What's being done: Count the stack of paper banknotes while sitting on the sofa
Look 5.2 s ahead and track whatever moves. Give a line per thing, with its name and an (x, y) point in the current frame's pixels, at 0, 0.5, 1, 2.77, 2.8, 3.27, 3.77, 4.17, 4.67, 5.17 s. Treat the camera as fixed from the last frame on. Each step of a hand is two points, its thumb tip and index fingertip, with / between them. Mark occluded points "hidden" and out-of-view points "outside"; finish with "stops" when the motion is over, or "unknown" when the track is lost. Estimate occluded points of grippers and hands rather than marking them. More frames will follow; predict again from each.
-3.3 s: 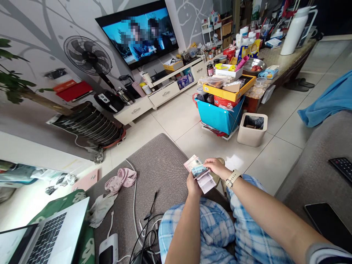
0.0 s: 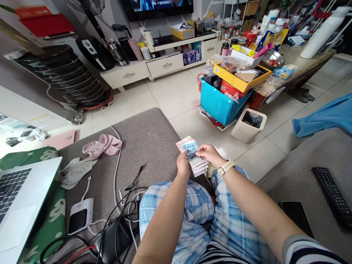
right hand: (195, 154)/(199, 153) (195, 159)/(197, 153) (196, 152)/(199, 149) (190, 157)/(191, 157) (190, 156)/(191, 157) (192, 152)/(192, 153) (194, 150)/(197, 154) (197, 145)/(198, 153) (197, 146)/(200, 151) (196, 149)/(198, 152)

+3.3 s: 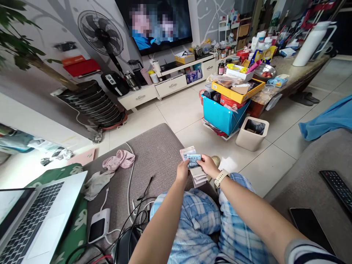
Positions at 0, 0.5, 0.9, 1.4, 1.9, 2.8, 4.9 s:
right hand: (196, 160)/(197, 161) (198, 159)/(201, 162) (200, 154)/(201, 161) (200, 155)/(204, 159) (199, 157)/(201, 160) (200, 154)/(200, 160) (201, 158)/(200, 159)

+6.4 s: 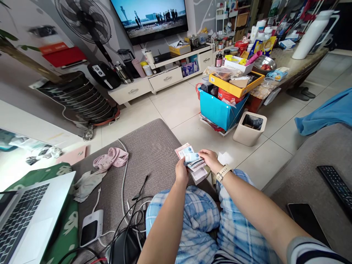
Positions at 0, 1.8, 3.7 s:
stack of paper banknotes: (193, 163) (188, 162) (187, 157)
left hand: (186, 157)/(187, 155) (182, 157)/(183, 155) (182, 150)/(184, 150)

